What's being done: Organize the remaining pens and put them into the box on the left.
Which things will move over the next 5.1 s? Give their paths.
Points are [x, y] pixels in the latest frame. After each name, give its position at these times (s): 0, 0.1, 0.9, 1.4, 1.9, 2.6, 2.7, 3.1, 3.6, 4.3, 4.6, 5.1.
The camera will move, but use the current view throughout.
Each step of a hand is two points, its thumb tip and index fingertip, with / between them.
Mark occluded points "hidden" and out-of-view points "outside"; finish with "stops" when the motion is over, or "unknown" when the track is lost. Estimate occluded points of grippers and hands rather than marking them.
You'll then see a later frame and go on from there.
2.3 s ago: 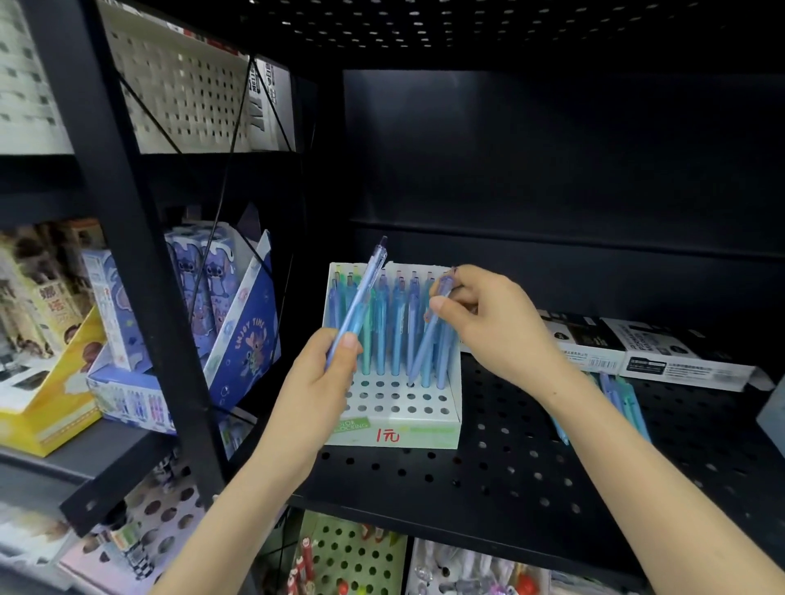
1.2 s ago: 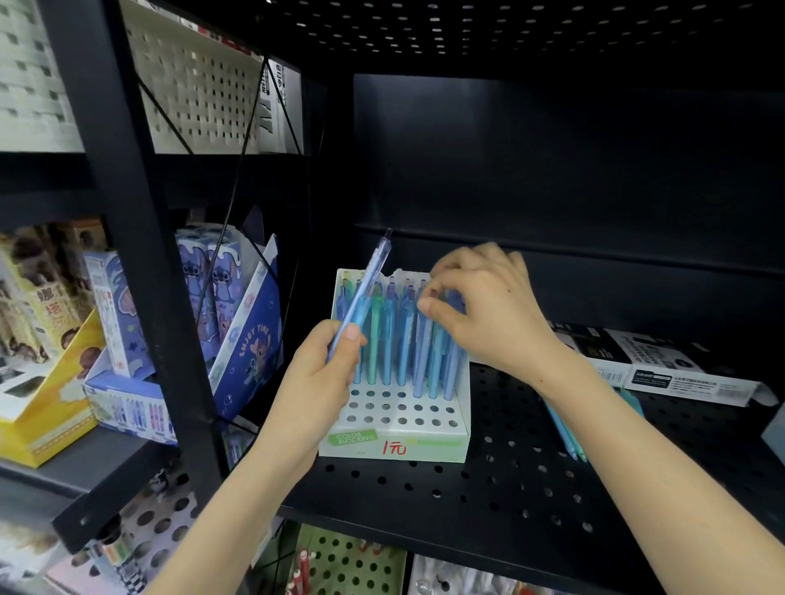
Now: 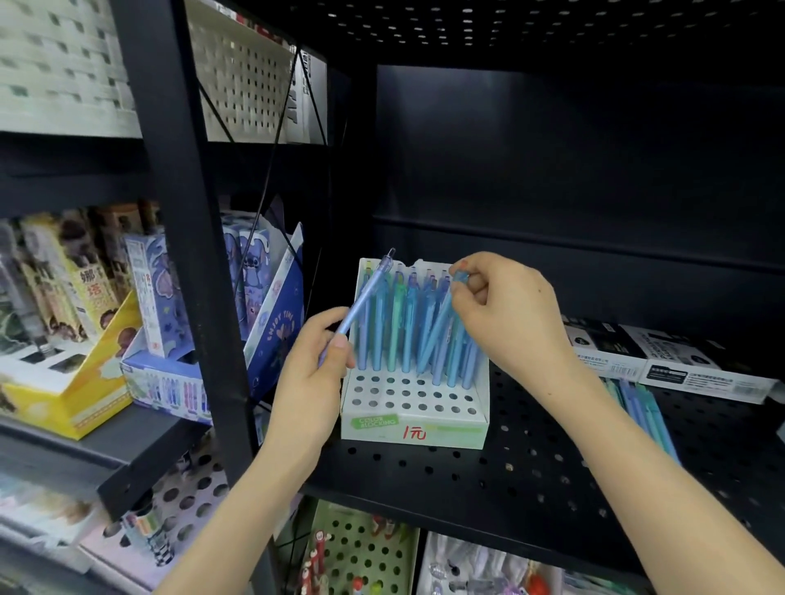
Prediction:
light blue pen: [438, 324] [437, 324] [424, 341] [424, 341] hidden hidden hidden hidden hidden hidden hidden hidden
lavender-blue pen: [357, 305] [357, 304] [381, 297] [423, 313] [408, 337] hidden hidden hidden hidden hidden hidden hidden
light blue pen: hidden hidden hidden hidden [665, 437] [665, 437] [665, 437] [665, 437] [685, 466] [669, 490] [570, 358] [416, 324]
mint green pen: hidden hidden hidden hidden [655, 430] [655, 430] [655, 430] [655, 430] [663, 438] [633, 444] [484, 396] [359, 411]
mint green pen: hidden hidden hidden hidden hidden hidden hidden [580, 412] [584, 399] [570, 330] [435, 294] [329, 329]
light blue pen: hidden hidden hidden hidden [566, 407] [566, 407] [566, 407] [566, 407] [560, 427] [542, 390] [410, 361] [310, 390]
left hand: [342, 332]/[358, 307] [341, 330]/[358, 316] [352, 336]/[372, 320] [361, 353]/[356, 311] [380, 373]/[357, 308] [472, 360]/[482, 334] [536, 366]/[549, 348] [589, 390]/[547, 361] [578, 415]/[572, 396] [609, 355]/[591, 379] [479, 328]/[441, 352] [360, 349]/[350, 351]
right hand: [460, 275]/[448, 266] [458, 277]/[446, 266] [419, 296]/[423, 284] [435, 270]/[446, 291] [410, 312]/[420, 320] [594, 357]/[594, 353] [639, 391]/[647, 390] [622, 404]/[650, 404] [636, 414]/[659, 421] [593, 387]/[585, 402] [575, 302]/[550, 332] [415, 282]/[420, 267]

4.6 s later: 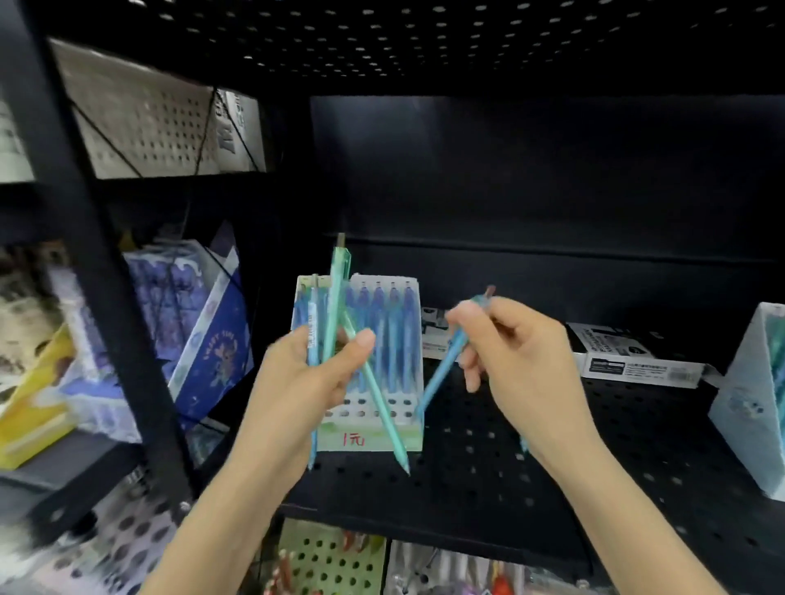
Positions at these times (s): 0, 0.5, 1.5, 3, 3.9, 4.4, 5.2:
light blue pen: [451, 353] [326, 333] hidden hidden hidden hidden hidden
mint green pen: [378, 395] [288, 422] [304, 409] [328, 352] stops
mint green pen: [334, 304] [257, 345] [280, 340] [336, 304] [306, 349] [306, 349] hidden
light blue pen: [313, 368] [240, 405] [259, 382] [242, 355] [281, 343] [335, 338] [311, 363]
left hand: [374, 332]/[344, 358] [287, 362]/[278, 364] [314, 365]/[301, 356] [253, 342]/[273, 343] [275, 346]/[278, 340] [283, 361]/[290, 333] [290, 393]/[293, 350]
right hand: [460, 302]/[449, 332] [332, 294]/[335, 280] [278, 337]/[296, 341] [353, 258]/[350, 268] [302, 305]/[313, 308] [356, 284]/[352, 290] [357, 318]/[354, 321]

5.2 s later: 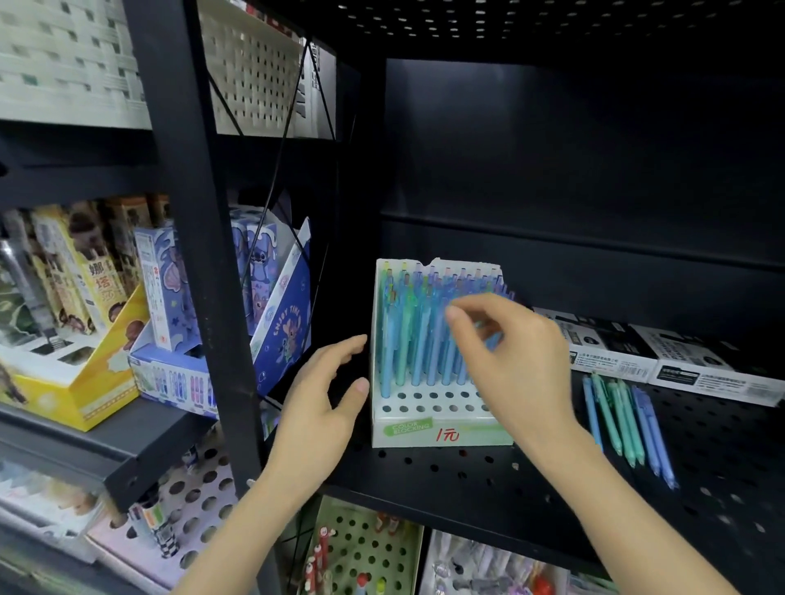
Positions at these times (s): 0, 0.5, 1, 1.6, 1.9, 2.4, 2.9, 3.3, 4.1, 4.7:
lavender-blue pen: [659, 442] [659, 442] [696, 471] [700, 478] [701, 480] [707, 474] [714, 433] [681, 409] [543, 331] [510, 355]
lavender-blue pen: [646, 432] [646, 432] [674, 452] [677, 455] [678, 456] [687, 447] [700, 409] [662, 378] [453, 324] [484, 320]
mint green pen: [607, 415] [607, 415] [607, 415] [607, 415] [615, 421] [629, 394] [657, 356] [649, 343] [437, 321] [466, 319]
light blue pen: [592, 413] [592, 413] [595, 420] [600, 423] [592, 426] [594, 424] [606, 404] [601, 414] [406, 383] [427, 381]
left hand: [363, 377]/[373, 333] [561, 390]/[594, 380] [618, 420]/[580, 375] [609, 422]/[601, 403] [628, 427]/[591, 404] [617, 405]/[603, 407] [633, 377]/[639, 382] [671, 376]/[691, 396] [445, 352]/[442, 381] [471, 361]/[466, 381]
right hand: [450, 306]/[443, 309] [648, 407]/[662, 401] [639, 426]/[651, 412] [649, 433]/[656, 439] [651, 435]/[653, 432] [667, 428]/[664, 424] [681, 389]/[676, 391] [650, 342]/[635, 345] [554, 291]/[549, 303] [513, 284]/[508, 289]

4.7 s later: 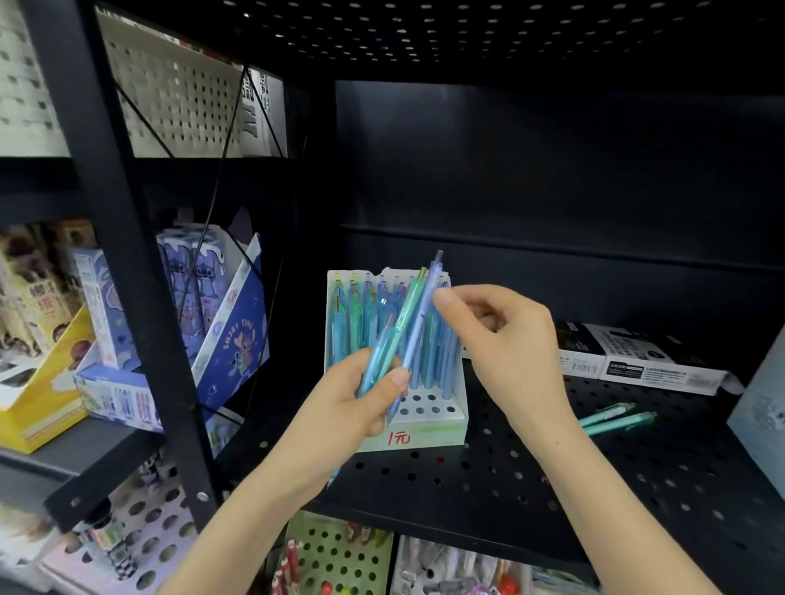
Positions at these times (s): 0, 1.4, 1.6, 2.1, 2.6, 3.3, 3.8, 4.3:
lavender-blue pen: [417, 325] hidden [435, 354] stops
mint green pen: [402, 325] [412, 333] [439, 324] [436, 337] [420, 352] stops
light blue pen: [367, 386] [360, 386] [373, 369] [319, 390] [358, 355] [421, 342] [411, 354] [403, 354]
left hand: [406, 365]/[405, 384] [394, 360]/[402, 365] [402, 357]/[413, 359] [335, 341]/[338, 354] [363, 357]/[366, 344] [335, 370]/[319, 327] [367, 389]/[308, 328] [359, 378]/[316, 323]
right hand: [440, 290]/[440, 295] [409, 319]/[417, 322] [440, 300]/[433, 319] [441, 318]/[440, 310] [418, 334]/[427, 335] [439, 306]/[440, 319] [423, 309]/[429, 328] [456, 325]/[460, 325]

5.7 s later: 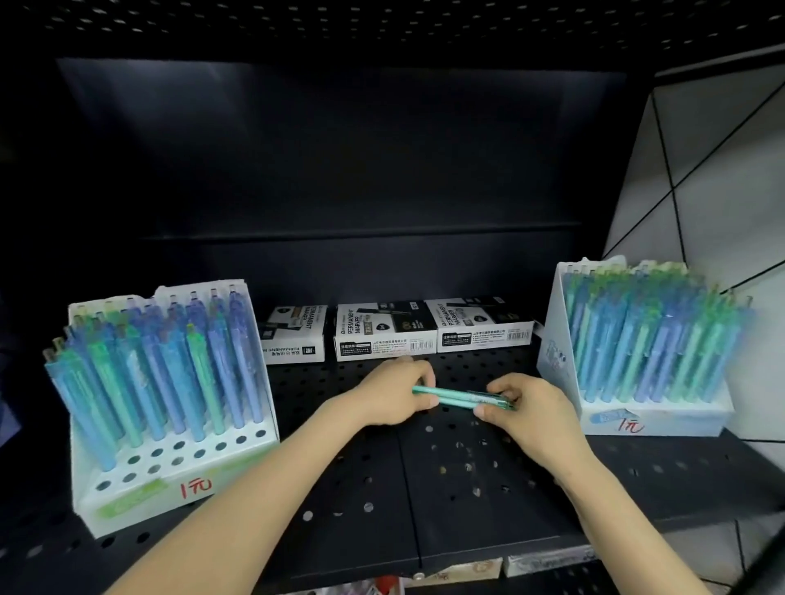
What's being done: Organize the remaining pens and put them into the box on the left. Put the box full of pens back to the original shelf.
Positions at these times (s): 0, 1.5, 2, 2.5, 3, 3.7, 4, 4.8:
white and green pen display box: [172, 405] [172, 405] [172, 405] [172, 405] [172, 405] [167, 402] [201, 395] [386, 378]
mint green pen: [460, 394] [131, 396] [131, 395] [36, 430] [36, 430] hidden hidden hidden
mint green pen: [462, 402] outside [13, 385] [4, 388] [124, 383] [141, 396] hidden hidden
left hand: [438, 394]/[432, 390] outside/[11, 405] [5, 421]/[29, 403] [24, 422]/[40, 400] [56, 413]/[66, 364] [129, 425]/[70, 360] [150, 426]/[140, 390] [340, 473]/[316, 339]
right hand: [472, 403]/[483, 382] [161, 342]/[160, 326] [137, 334]/[156, 331] outside [119, 329]/[147, 338] [138, 354]/[171, 325] [226, 412]/[269, 368] [419, 451]/[428, 391]

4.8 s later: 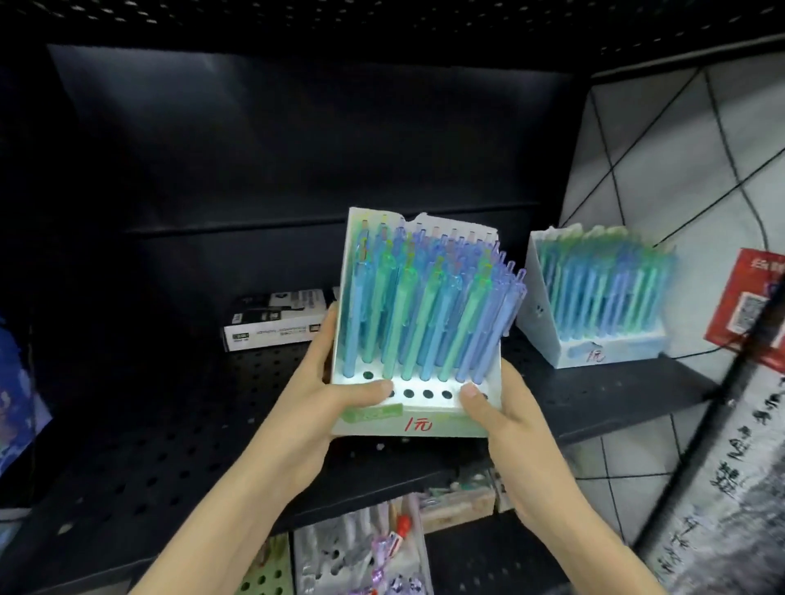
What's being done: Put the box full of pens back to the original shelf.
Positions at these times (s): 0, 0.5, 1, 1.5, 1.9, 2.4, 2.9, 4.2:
white and green pen display box: [420, 329] [513, 324] [499, 312] [440, 309] [436, 324] [444, 340] [441, 344] hidden
white and blue pen display box: [595, 298] [595, 298] [589, 299] [587, 322] [611, 335] [611, 334] [621, 331] outside
left hand: [404, 399]/[359, 299] [532, 381]/[481, 325] [516, 364]/[476, 315] [443, 364]/[418, 315] [437, 378]/[418, 337] [446, 392]/[417, 344] [440, 401]/[416, 356] unknown
right hand: [459, 378]/[461, 331] [688, 327]/[693, 303] [649, 312]/[642, 286] [662, 351]/[638, 314] [693, 370]/[666, 330] [679, 376]/[655, 359] [684, 385]/[658, 359] unknown

